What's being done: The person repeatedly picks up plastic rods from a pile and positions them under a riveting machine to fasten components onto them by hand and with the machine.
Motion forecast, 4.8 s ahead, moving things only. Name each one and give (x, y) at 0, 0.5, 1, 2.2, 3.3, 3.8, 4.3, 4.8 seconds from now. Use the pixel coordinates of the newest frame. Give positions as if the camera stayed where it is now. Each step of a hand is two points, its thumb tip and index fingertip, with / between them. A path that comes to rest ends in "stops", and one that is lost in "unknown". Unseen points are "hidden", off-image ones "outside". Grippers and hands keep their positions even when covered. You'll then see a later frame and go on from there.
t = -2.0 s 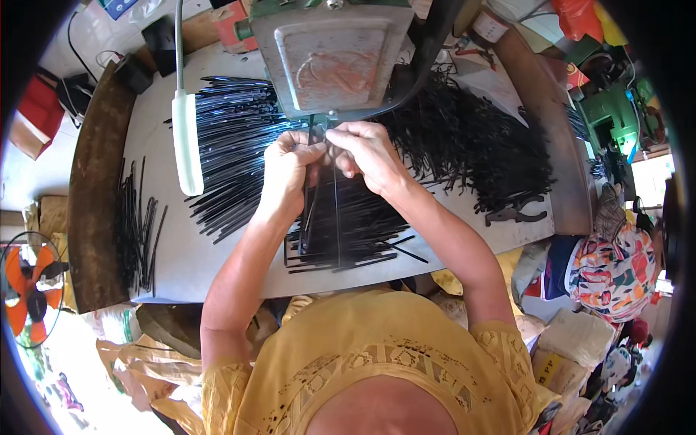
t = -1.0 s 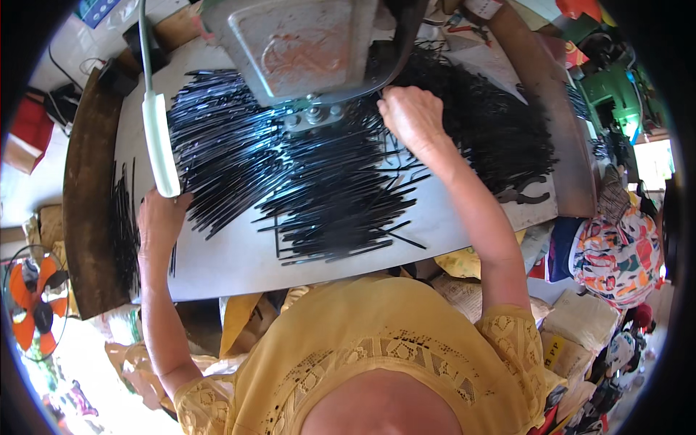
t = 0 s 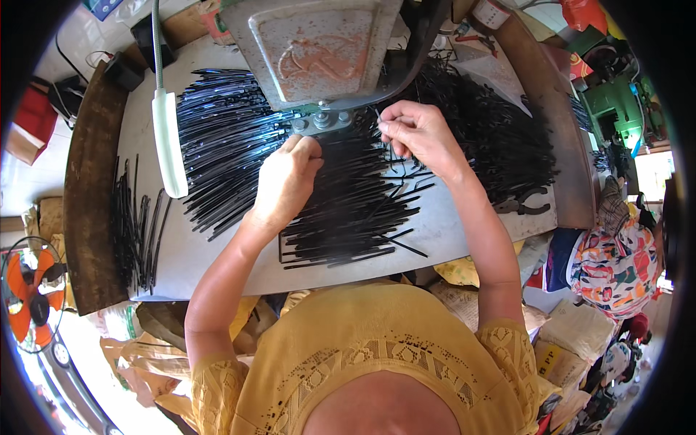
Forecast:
black hinged rod assembly: (304, 154) (285, 141) (291, 136) (338, 139) (378, 110) (375, 110) stops
thin black link rod: (391, 139) (371, 155) (369, 146) (361, 142) hidden hidden hidden hidden
glossy black rod: hidden hidden hidden hidden (239, 161) (270, 145) (284, 141) (283, 138)
left hand: (318, 160)/(315, 154) (291, 143)/(292, 129) (305, 132)/(306, 121) (334, 153)/(328, 142) (255, 178)/(256, 171) (285, 150)/(287, 131) (300, 139)/(301, 120) (304, 138)/(306, 124)
right hand: (384, 123)/(382, 126) (346, 131)/(344, 130) (338, 122)/(334, 128) (333, 123)/(329, 134) (371, 109)/(368, 108) (366, 106)/(363, 103) unknown

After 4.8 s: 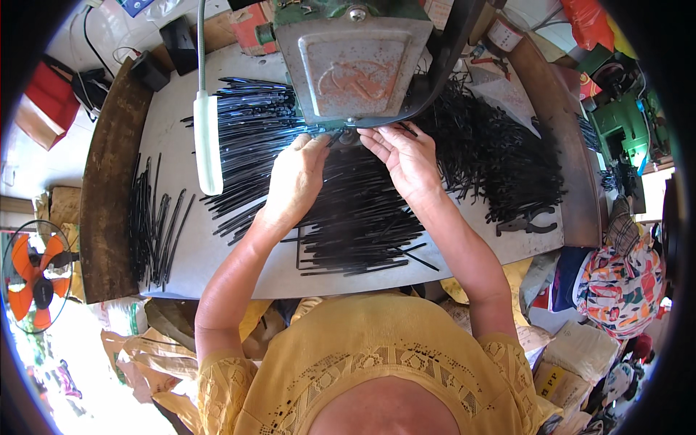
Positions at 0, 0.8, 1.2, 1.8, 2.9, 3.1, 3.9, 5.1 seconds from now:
black hinged rod assembly: (389, 127) (391, 127) (392, 127) (309, 191) (334, 140) (332, 136) (356, 138) (342, 136)
left hand: (326, 152)/(328, 138) (323, 150)/(326, 138) (319, 160)/(328, 139) (315, 191)/(315, 202) (298, 147)/(310, 157) (294, 141)/(306, 151) (327, 147)/(329, 156) (318, 131)/(325, 139)
right hand: (385, 125)/(379, 119) (385, 124)/(379, 118) (385, 125)/(379, 119) (319, 164)/(320, 164) (373, 117)/(365, 117) (373, 115)/(366, 115) (395, 116)/(386, 117) (476, 155)/(473, 146)

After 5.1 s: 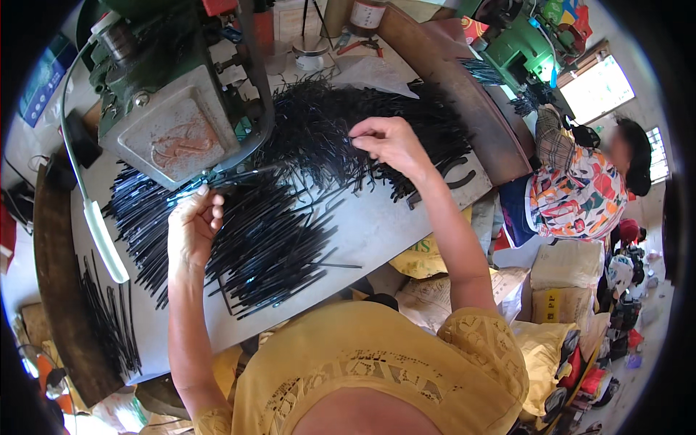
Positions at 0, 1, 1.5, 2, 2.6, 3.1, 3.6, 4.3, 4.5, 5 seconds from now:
black hinged rod assembly: (223, 182) (208, 255) (209, 253) (209, 253) (209, 257) (213, 250) (214, 249) (213, 252) (192, 262) (130, 334)
thin black wire rod: (353, 141) (288, 202) (291, 203) (290, 206) (278, 218) (264, 231) (262, 234) (247, 243) hidden hidden
left hand: (200, 185)/(210, 190) (222, 208)/(219, 191) (224, 207)/(221, 184) (224, 203)/(222, 180) (226, 212)/(226, 219) (226, 198)/(227, 205) (228, 196)/(230, 202) (225, 198)/(226, 207) (202, 212)/(200, 220) (232, 261)/(232, 252)
right hand: (357, 143)/(353, 136) (237, 174)/(238, 181) (235, 174)/(234, 182) (232, 176)/(236, 183) (240, 184)/(241, 192) (229, 179)/(232, 189) (230, 179)/(235, 190) (242, 176)/(243, 182) (278, 155)/(275, 157) (309, 174)/(304, 172)

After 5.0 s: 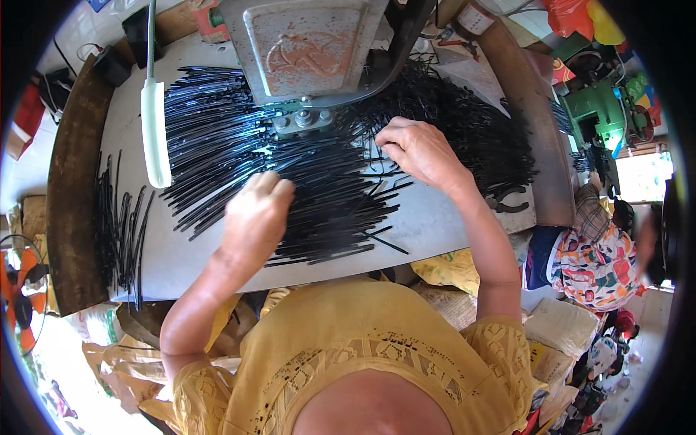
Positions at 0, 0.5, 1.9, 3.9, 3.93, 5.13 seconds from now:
black hinged rod assembly: hidden (288, 167) (273, 142) (354, 111) (355, 112) (347, 108)
thin black link rod: (381, 147) (377, 131) (346, 146) hidden hidden hidden
glossy black rod: hidden hidden hidden (257, 147) (258, 148) (266, 132)
left hand: (281, 203)/(286, 194) (291, 178)/(291, 171) (273, 152)/(276, 131) (283, 157)/(286, 152) (283, 156)/(286, 151) (287, 135)/(289, 116)
right hand: (388, 146)/(384, 142) (391, 135)/(382, 128) (321, 125)/(316, 129) (351, 106)/(344, 112) (353, 106)/(346, 111) (343, 103)/(337, 101)

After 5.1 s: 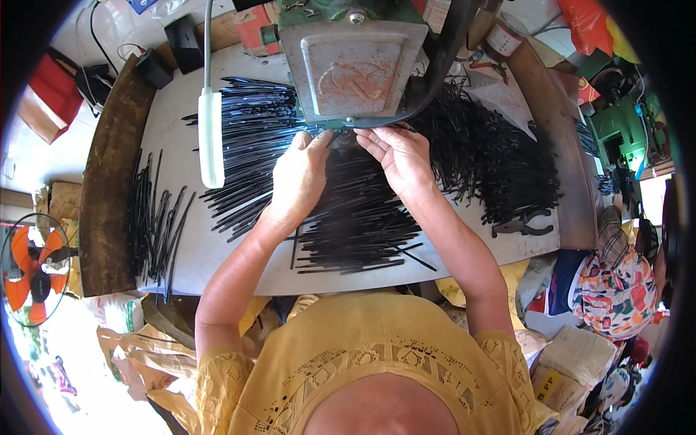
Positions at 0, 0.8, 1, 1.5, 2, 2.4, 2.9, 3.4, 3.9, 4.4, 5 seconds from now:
black hinged rod assembly: (383, 128) (306, 162) (331, 199) (361, 144) (354, 130) (354, 132) (354, 131) (347, 131) (354, 161) (332, 187) (317, 198)
thin black wire rod: hidden hidden hidden hidden hidden hidden hidden hidden (500, 173) (489, 154) (397, 165)
left hand: (326, 151)/(329, 133) (304, 172)/(301, 177) (334, 194)/(334, 206) (367, 190)/(361, 161) (321, 124)/(332, 135) (320, 126)/(331, 136) (321, 127)/(333, 138) (322, 130)/(333, 140) (327, 138)/(333, 143) (333, 157)/(336, 157) (333, 155)/(334, 148)
right hand: (380, 123)/(374, 121) (387, 145)/(386, 151) (352, 175)/(356, 180) (391, 122)/(381, 122) (389, 115)/(377, 116) (393, 123)/(380, 122) (392, 121)/(379, 121) (391, 122)/(379, 125) (498, 174)/(498, 164) (487, 154)/(491, 145) (374, 155)/(370, 144)

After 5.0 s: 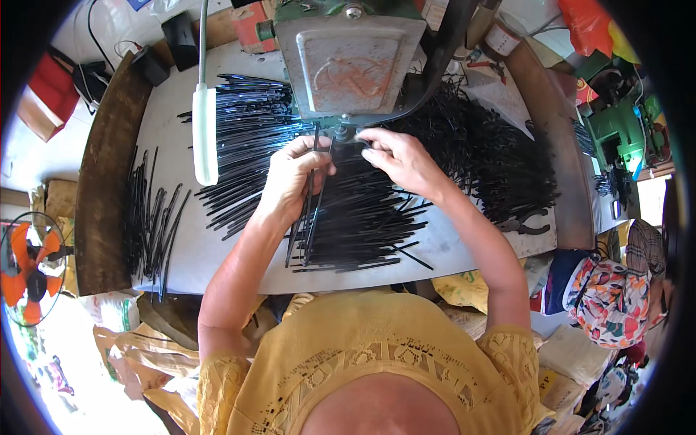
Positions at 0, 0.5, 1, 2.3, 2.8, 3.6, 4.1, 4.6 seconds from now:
black hinged rod assembly: (311, 196) (312, 198) (313, 196) (322, 193) (321, 195) (316, 191) (165, 225) hidden
thin black wire rod: (391, 163) (398, 188) (395, 187) (363, 203) (352, 205) (337, 204) hidden hidden
left hand: (327, 153)/(328, 146) (327, 159)/(331, 137) (329, 157)/(334, 135) (336, 149)/(332, 156) (335, 148)/(328, 150) (331, 148)/(321, 148) (181, 201)/(170, 183) (289, 232)/(283, 227)
right hand: (368, 153)/(364, 142) (353, 134)/(354, 144) (351, 134)/(353, 143) (346, 137)/(344, 145) (342, 137)/(340, 146) (407, 134)/(405, 137) (412, 147)/(411, 143) (419, 152)/(421, 149)

